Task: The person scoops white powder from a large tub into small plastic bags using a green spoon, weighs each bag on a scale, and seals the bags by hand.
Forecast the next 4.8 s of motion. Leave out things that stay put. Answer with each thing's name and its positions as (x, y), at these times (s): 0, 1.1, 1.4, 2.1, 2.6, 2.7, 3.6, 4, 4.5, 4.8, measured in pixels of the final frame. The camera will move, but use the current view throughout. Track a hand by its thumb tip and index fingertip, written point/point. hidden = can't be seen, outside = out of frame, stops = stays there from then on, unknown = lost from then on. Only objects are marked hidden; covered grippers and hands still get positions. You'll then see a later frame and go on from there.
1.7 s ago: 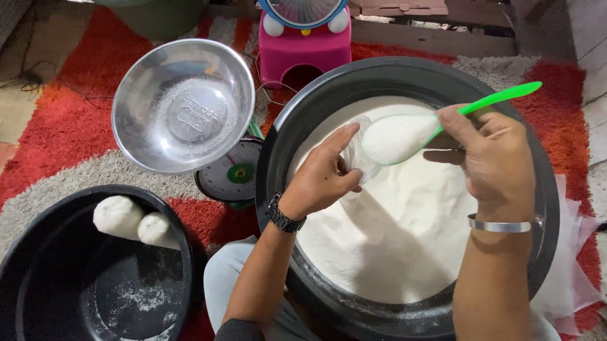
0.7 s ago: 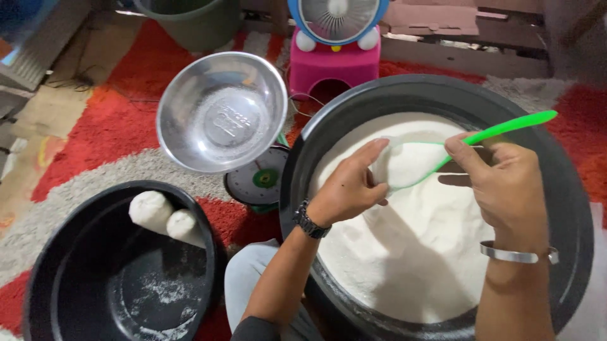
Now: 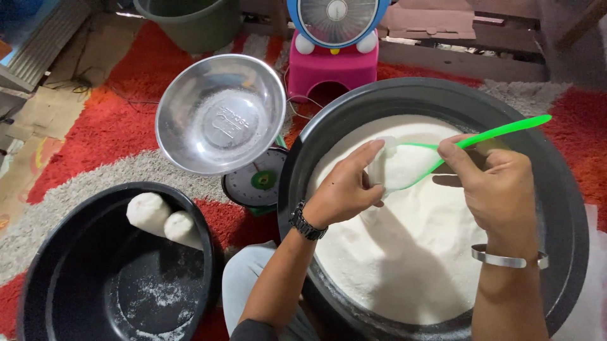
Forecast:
green plastic spoon: (450, 150) (451, 149) (447, 151) (448, 151) (448, 152) (441, 159) (503, 161) (451, 176) (432, 174) (451, 161)
small clear plastic bag of powder: (378, 169) (380, 168) (381, 168) (382, 170) (382, 170) (381, 168) (388, 173) stops
right hand: (445, 149)/(446, 145) (442, 151)/(443, 148) (440, 151)/(442, 151) (438, 154)/(442, 150) (435, 158)/(442, 148) (425, 170)/(430, 150) (507, 161)/(509, 161) (450, 173)/(448, 174) (432, 171)/(432, 174) (452, 155)/(451, 159)

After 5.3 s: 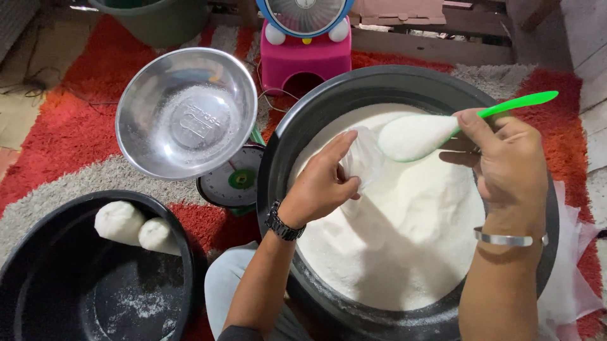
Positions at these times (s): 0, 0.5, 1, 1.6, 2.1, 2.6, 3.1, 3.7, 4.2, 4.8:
green plastic spoon: (460, 121) (430, 133) (426, 136) (429, 135) (429, 136) (430, 135) (429, 138) (471, 122) (383, 152) (383, 152)
small clear plastic bag of powder: (362, 161) (360, 162) (357, 161) (357, 161) (357, 161) (358, 160) (359, 159) (363, 159) (360, 158) (376, 163)
left hand: (352, 185)/(356, 135) (353, 186)/(359, 138) (352, 184)/(359, 138) (350, 186)/(356, 137) (350, 185)/(356, 136) (350, 186)/(356, 137) (350, 185)/(355, 136) (349, 181)/(352, 133) (346, 183)/(362, 145) (333, 168)/(362, 156)
right hand: (468, 115)/(463, 116) (419, 132)/(417, 129) (414, 136)/(415, 135) (416, 138)/(418, 133) (416, 139)/(419, 135) (418, 139)/(420, 134) (413, 144)/(417, 134) (460, 125)/(468, 114) (369, 167)/(370, 122) (405, 142)/(399, 138)

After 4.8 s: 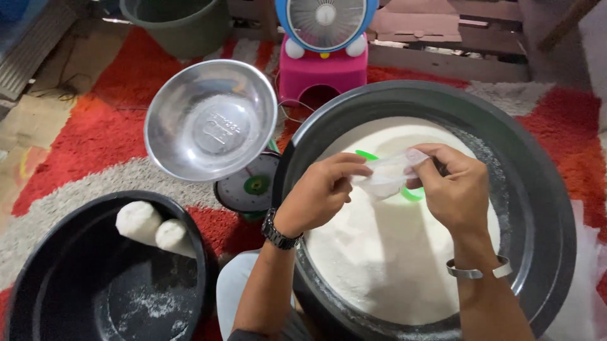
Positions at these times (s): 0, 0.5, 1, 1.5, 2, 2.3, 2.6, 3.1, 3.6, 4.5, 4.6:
small clear plastic bag of powder: (386, 175) (404, 174) (404, 177) (408, 176) (404, 180) (392, 183) (396, 179) (393, 182) (410, 187) (288, 87) (245, 98)
left hand: (344, 180)/(372, 168) (388, 182)/(382, 177) (384, 182)/(383, 178) (371, 175)/(373, 170) (399, 188)/(408, 159) (387, 181)/(396, 165) (389, 190)/(401, 175) (385, 174)/(382, 146) (393, 200)/(374, 195) (380, 187)/(377, 178) (390, 188)/(382, 191)
right hand: (415, 156)/(410, 152) (434, 152)/(425, 150) (443, 154)/(431, 152) (448, 152)/(436, 150) (427, 162)/(419, 156) (416, 176)/(411, 153) (379, 187)/(371, 167) (405, 167)/(393, 152) (449, 151)/(436, 153) (338, 45)/(322, 42) (283, 56)/(271, 55)

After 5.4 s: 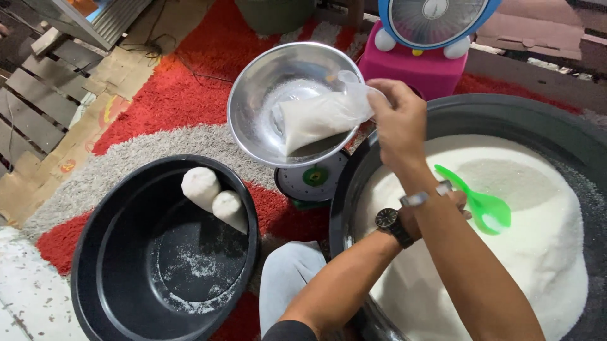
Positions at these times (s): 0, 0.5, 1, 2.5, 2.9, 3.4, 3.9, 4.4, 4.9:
small clear plastic bag of powder: (321, 116) (326, 116) (326, 116) (315, 114) (391, 62) (488, 217) (491, 222) (489, 223) (484, 222)
left hand: (451, 212)/(446, 204) (463, 178)/(448, 190) (476, 182)/(476, 174) (443, 186)/(432, 172) (448, 179)/(437, 174) (470, 196)/(479, 154) (485, 197)/(492, 196) (468, 199)/(490, 182) (454, 195)/(485, 178)
right hand: (369, 93)/(368, 82) (532, 190)/(509, 210) (497, 206)/(497, 206) (350, 86)/(349, 87) (423, 26)/(424, 2) (534, 222)/(517, 193) (522, 223)/(536, 215) (523, 228)/(534, 227) (520, 234)/(527, 223)

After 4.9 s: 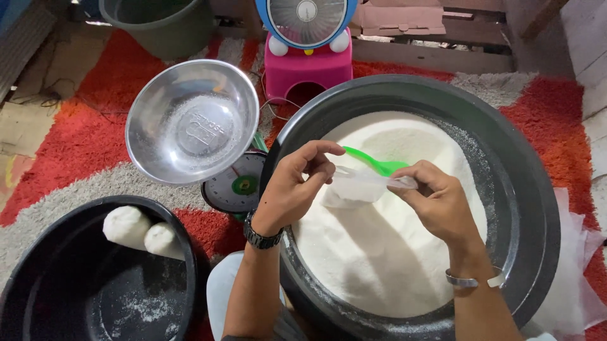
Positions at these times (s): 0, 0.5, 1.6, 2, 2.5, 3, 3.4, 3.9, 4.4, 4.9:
small clear plastic bag of powder: (358, 187) (374, 193) (373, 199) (369, 201) (367, 202) stops
left hand: (326, 170)/(343, 149) (364, 195)/(382, 150) (365, 189)/(365, 182) (365, 185)/(362, 186) (363, 187)/(361, 187) (359, 184)/(358, 189) (358, 188)/(360, 188) (360, 190)/(359, 192) (356, 187)/(355, 191) (356, 193)/(356, 193)
right hand: (393, 189)/(395, 179) (385, 187)/(381, 178) (384, 186)/(382, 187) (378, 189)/(375, 191) (374, 192)/(371, 189) (371, 193)/(370, 189) (374, 192)/(372, 188) (373, 196)/(371, 193) (367, 201)/(367, 182) (371, 194)/(366, 197)

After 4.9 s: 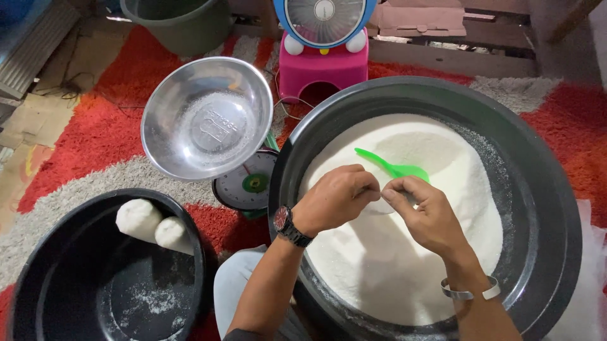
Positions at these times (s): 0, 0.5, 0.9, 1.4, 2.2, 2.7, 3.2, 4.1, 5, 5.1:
small clear plastic bag of powder: (380, 203) (378, 204) (373, 204) (372, 204) (372, 205) (374, 206) (374, 207) (381, 208) (351, 215) (352, 215)
left hand: (372, 191)/(372, 192) (371, 193)/(370, 193) (371, 189)/(372, 188) (366, 191)/(369, 195) (370, 189)/(369, 192) (370, 191)/(366, 195) (371, 198)/(373, 191) (378, 199)/(382, 194) (354, 207)/(344, 201) (358, 211)/(347, 203)
right hand: (387, 193)/(382, 196) (383, 195)/(379, 196) (382, 195)/(378, 195) (380, 199)/(377, 194) (380, 197)/(377, 193) (381, 195)/(377, 191) (382, 198)/(377, 195) (407, 203)/(411, 208) (355, 192)/(352, 197) (356, 193)/(352, 196)

